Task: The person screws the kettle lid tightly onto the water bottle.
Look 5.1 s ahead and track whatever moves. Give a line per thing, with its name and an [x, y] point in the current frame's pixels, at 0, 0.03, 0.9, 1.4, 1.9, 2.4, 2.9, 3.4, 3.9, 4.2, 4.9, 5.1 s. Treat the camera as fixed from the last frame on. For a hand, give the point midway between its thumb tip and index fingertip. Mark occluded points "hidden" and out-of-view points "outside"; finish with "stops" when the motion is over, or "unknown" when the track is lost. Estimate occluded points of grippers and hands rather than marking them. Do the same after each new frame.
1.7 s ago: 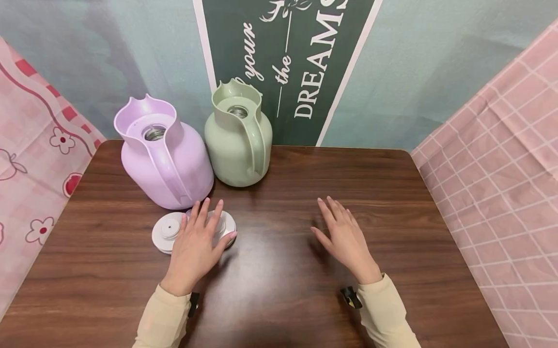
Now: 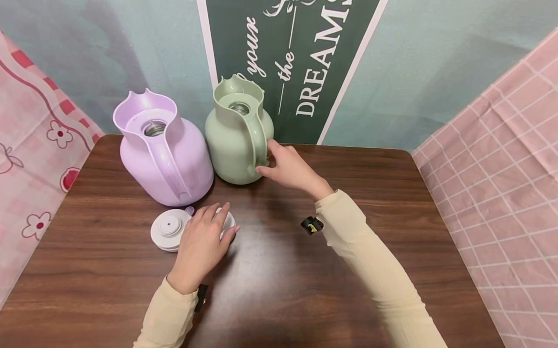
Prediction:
green thermos kettle: [240, 136] [240, 136] [239, 137] [239, 137] [239, 137] [243, 143] [249, 152] [256, 158] [263, 164] [272, 168] [286, 172] [289, 172]
left hand: [236, 218] [236, 218] [238, 209] [234, 197] [234, 191] [233, 188] [234, 185] [238, 184] [244, 187] [251, 186] [264, 190] [266, 190]
right hand: [264, 162] [263, 161] [259, 157] [258, 155] [258, 156] [264, 162] [274, 175] [280, 185] [286, 193] [294, 199] [305, 207] [307, 209]

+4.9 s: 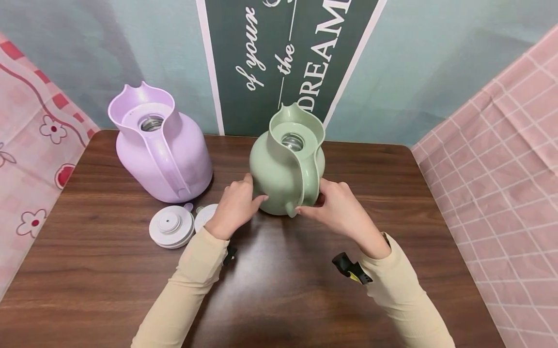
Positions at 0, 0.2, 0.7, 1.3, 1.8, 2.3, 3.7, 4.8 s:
green thermos kettle: [287, 168] [290, 169] [296, 172] [301, 175] stops
left hand: [264, 187] [266, 186] [272, 188] [275, 192] [275, 191] [271, 189] [234, 207] [231, 224]
right hand: [306, 204] [308, 206] [316, 212] [318, 217] stops

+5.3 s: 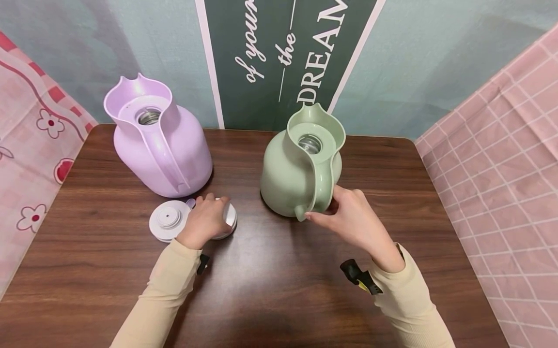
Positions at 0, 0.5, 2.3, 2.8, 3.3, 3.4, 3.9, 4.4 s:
green and white kettle lid: [219, 218] [223, 212] [233, 184] [234, 178] [234, 167] [235, 164] [241, 153] [245, 140]
left hand: [232, 217] [232, 212] [237, 184] [237, 178] [236, 169] [237, 165] [243, 153] [247, 140]

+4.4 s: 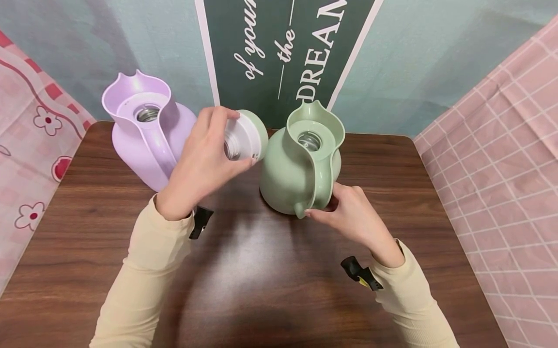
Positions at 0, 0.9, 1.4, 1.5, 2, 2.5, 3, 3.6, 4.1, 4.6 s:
green and white kettle lid: [245, 137] [261, 110] [288, 98] [292, 97] [311, 96] [317, 107] [323, 117] [323, 122] stops
left hand: [246, 138] [265, 110] [295, 98] [301, 98] [316, 93] unknown

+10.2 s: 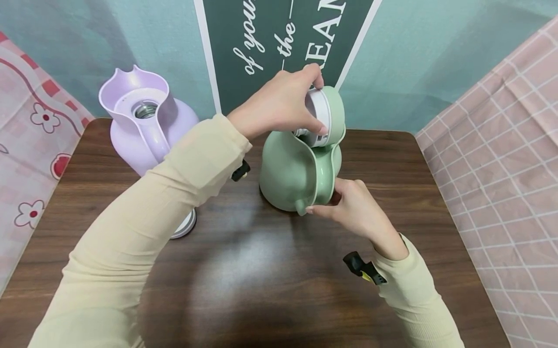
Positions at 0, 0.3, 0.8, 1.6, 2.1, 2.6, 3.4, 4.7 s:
left hand: [327, 108] [335, 106] [341, 111] [332, 110] [333, 111] [333, 111] [328, 107] [330, 114]

